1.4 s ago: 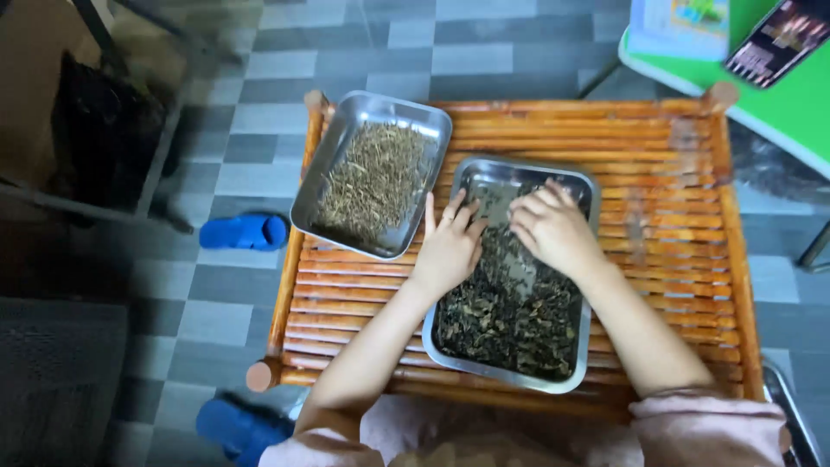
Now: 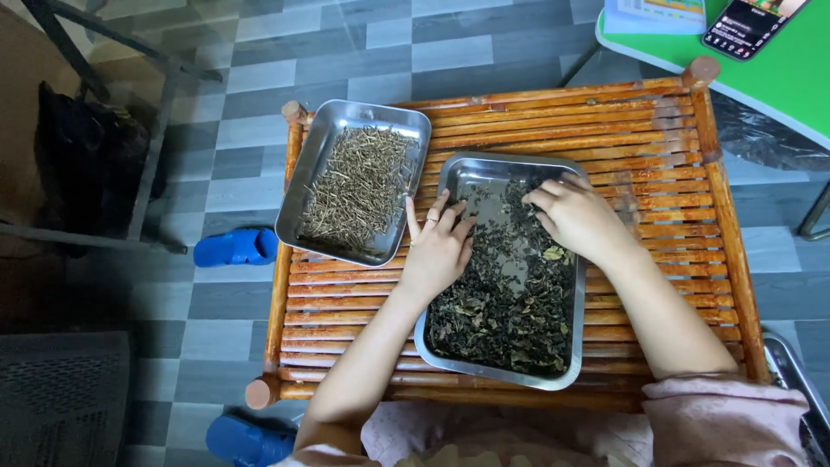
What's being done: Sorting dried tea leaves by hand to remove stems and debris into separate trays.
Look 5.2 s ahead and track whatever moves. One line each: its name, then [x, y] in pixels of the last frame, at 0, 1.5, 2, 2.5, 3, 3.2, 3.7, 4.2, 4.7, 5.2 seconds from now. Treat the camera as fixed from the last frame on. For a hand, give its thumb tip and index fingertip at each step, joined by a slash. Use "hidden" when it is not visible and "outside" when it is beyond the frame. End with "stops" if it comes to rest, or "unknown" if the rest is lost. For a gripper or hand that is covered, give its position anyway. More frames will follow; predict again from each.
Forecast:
small dried tea sprig: hidden hidden hidden hidden hidden hidden hidden hidden [520, 219] [497, 236]
left hand: [468, 239]/[471, 222] [471, 239]/[476, 222] [471, 240]/[476, 223] [471, 239]/[477, 223] [471, 240]/[477, 223] [471, 240]/[477, 223] [471, 239]/[478, 223] [474, 239]/[479, 224] [491, 243]/[495, 228] [496, 244]/[496, 234]
right hand: [538, 218]/[531, 201] [554, 209]/[525, 184] [549, 199]/[544, 185] [555, 201]/[537, 181] [549, 201]/[541, 195] [546, 203]/[540, 195] [545, 203]/[542, 202] [548, 209]/[556, 209] [523, 218]/[522, 219] [500, 240]/[490, 220]

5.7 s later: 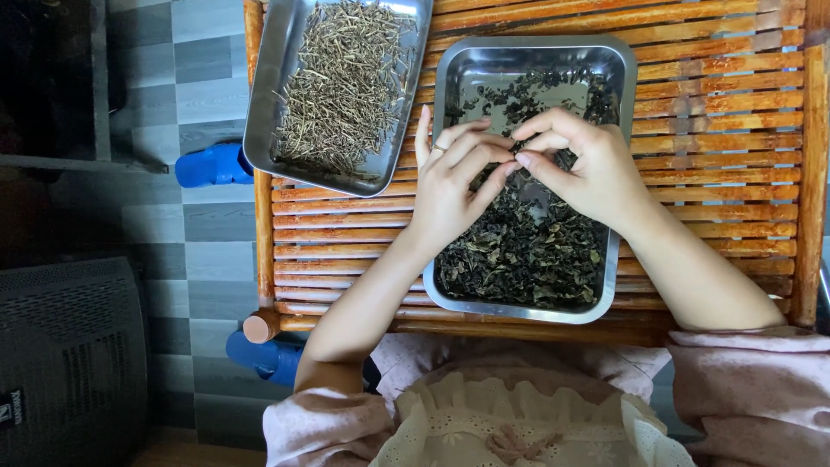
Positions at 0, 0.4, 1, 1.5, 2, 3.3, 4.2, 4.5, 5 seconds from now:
small dried tea sprig: [516, 149] [511, 156] [507, 156] [463, 133] hidden hidden hidden hidden hidden
left hand: [518, 164]/[514, 161] [503, 155]/[506, 162] [499, 153]/[505, 159] [460, 137]/[467, 144] [370, 115]/[355, 67] [503, 159]/[504, 141] [368, 98]/[378, 94] [405, 104]/[393, 72] [478, 145]/[487, 127]
right hand: [524, 153]/[512, 134] [528, 146]/[515, 133] [519, 154]/[516, 157] [553, 117]/[560, 119] [611, 95]/[599, 64] [535, 153]/[541, 138] [645, 83]/[617, 85] [647, 98]/[622, 100] [620, 97]/[596, 88]

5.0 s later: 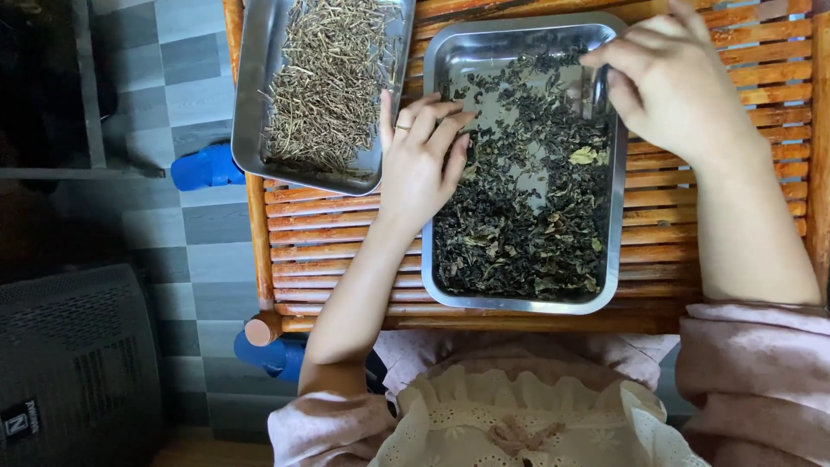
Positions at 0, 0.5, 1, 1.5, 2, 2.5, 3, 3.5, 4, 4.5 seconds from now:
small dried tea stem: hidden hidden [523, 140] [485, 152] hidden hidden hidden hidden hidden hidden
left hand: [464, 136]/[472, 117] [471, 141]/[478, 122] [502, 162]/[496, 132] [472, 140]/[474, 149] [371, 87]/[351, 103] [497, 182]/[499, 155] [498, 172]/[476, 119] [516, 189]/[510, 130] [501, 173]/[501, 128] [497, 171]/[494, 132]
right hand: [610, 77]/[585, 69] [575, 96]/[586, 91] [525, 137]/[530, 137] [529, 132]/[516, 131] [592, 98]/[561, 93] [604, 85]/[576, 56] [570, 116]/[534, 91] [556, 126]/[521, 102] [551, 134]/[517, 125] [521, 149]/[516, 142]

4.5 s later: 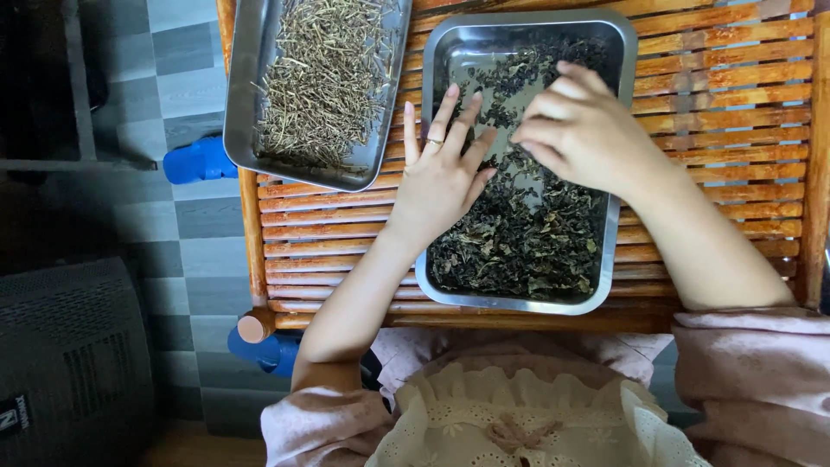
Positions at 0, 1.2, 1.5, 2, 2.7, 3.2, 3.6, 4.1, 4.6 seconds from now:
left hand: [497, 169]/[494, 130] [486, 160]/[488, 135] [497, 160]/[490, 141] [495, 154]/[493, 152] [492, 154]/[490, 160] [352, 98]/[353, 101] [403, 106]/[406, 103] [430, 131]/[437, 127] [433, 135]/[445, 126]
right hand: [521, 147]/[516, 141] [497, 151]/[488, 138] [498, 145]/[494, 137] [502, 147]/[499, 143] [505, 145]/[499, 143] [553, 92]/[545, 40] [546, 94]/[537, 63] [532, 136]/[498, 93] [534, 136]/[500, 113]

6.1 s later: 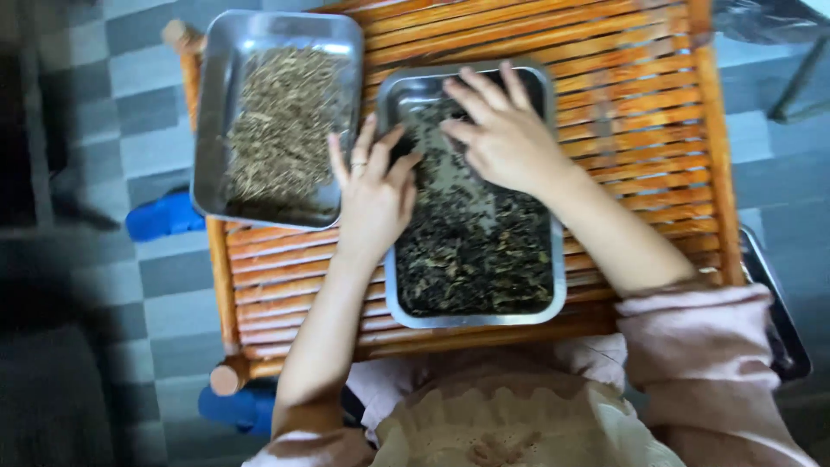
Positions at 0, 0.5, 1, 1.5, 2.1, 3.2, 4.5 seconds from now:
left hand: [411, 177]/[422, 155] [408, 178]/[417, 159] [409, 176]/[418, 158] [413, 175]/[422, 155] [411, 176]/[415, 160] [412, 174]/[416, 159] [429, 176]/[423, 176]
right hand: [465, 155]/[440, 128] [475, 155]/[439, 136] [469, 157]/[438, 133] [469, 155]/[437, 136] [462, 152]/[437, 130] [456, 158]/[459, 153] [447, 169]/[439, 165]

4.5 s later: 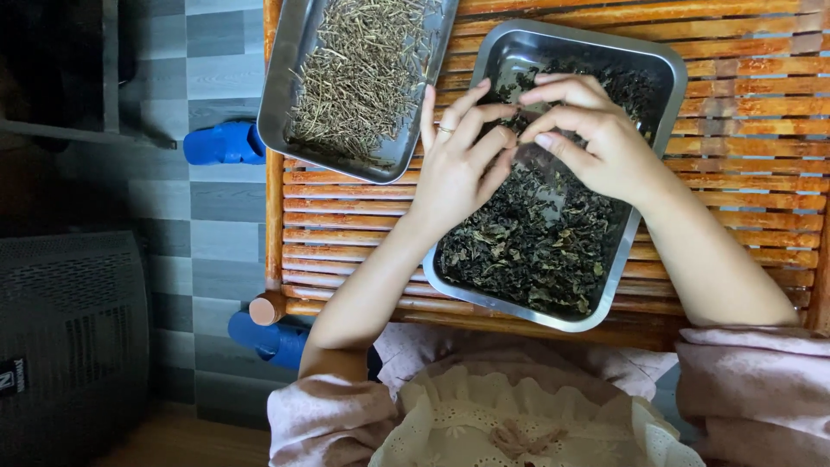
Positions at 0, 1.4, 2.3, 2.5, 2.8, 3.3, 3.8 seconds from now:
left hand: [515, 145]/[508, 145] [521, 157]/[519, 157] [522, 156]/[523, 156] [520, 155]/[522, 151] [521, 153]/[522, 148] [525, 155]/[527, 140] [523, 159]/[523, 155]

